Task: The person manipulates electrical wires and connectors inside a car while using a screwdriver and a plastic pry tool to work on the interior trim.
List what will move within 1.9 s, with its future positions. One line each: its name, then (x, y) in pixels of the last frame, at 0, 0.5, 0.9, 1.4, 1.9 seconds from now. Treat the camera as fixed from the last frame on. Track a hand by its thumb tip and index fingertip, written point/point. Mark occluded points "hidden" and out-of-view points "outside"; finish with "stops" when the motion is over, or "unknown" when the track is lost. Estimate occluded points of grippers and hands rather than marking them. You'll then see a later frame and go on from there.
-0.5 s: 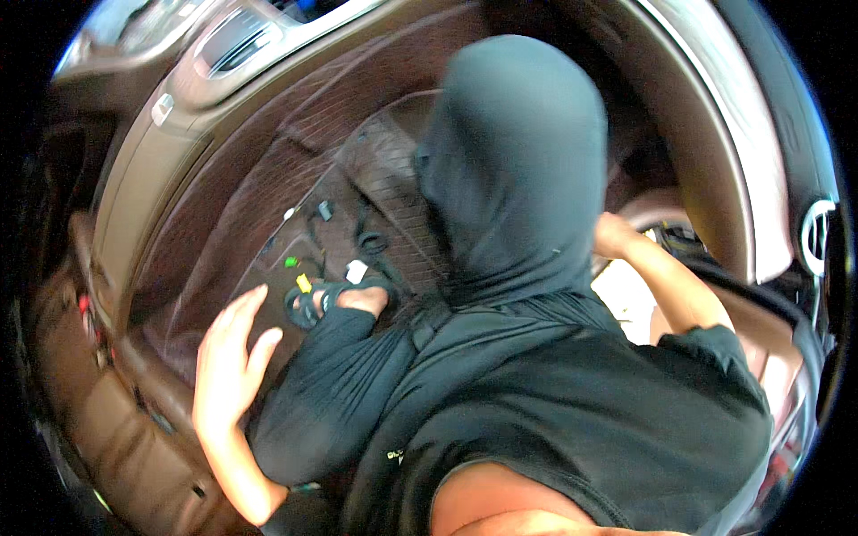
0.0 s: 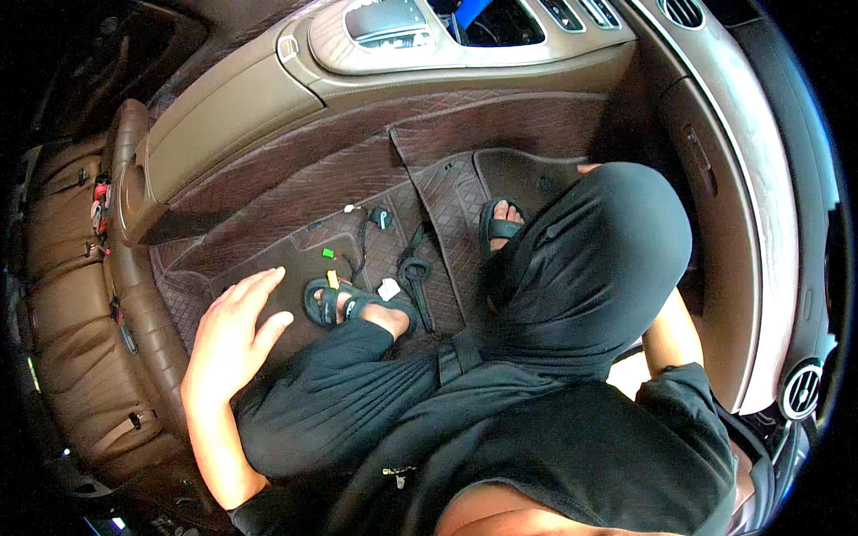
left hand: (286, 319)/(277, 272) (283, 297)/(273, 251) (206, 408)/(189, 394) (274, 461)/(250, 444) (322, 434)/(245, 431)
right hand: (590, 182)/(584, 166) outside (230, 63)/(252, 46) (232, 53)/(265, 37) (239, 48)/(268, 32)

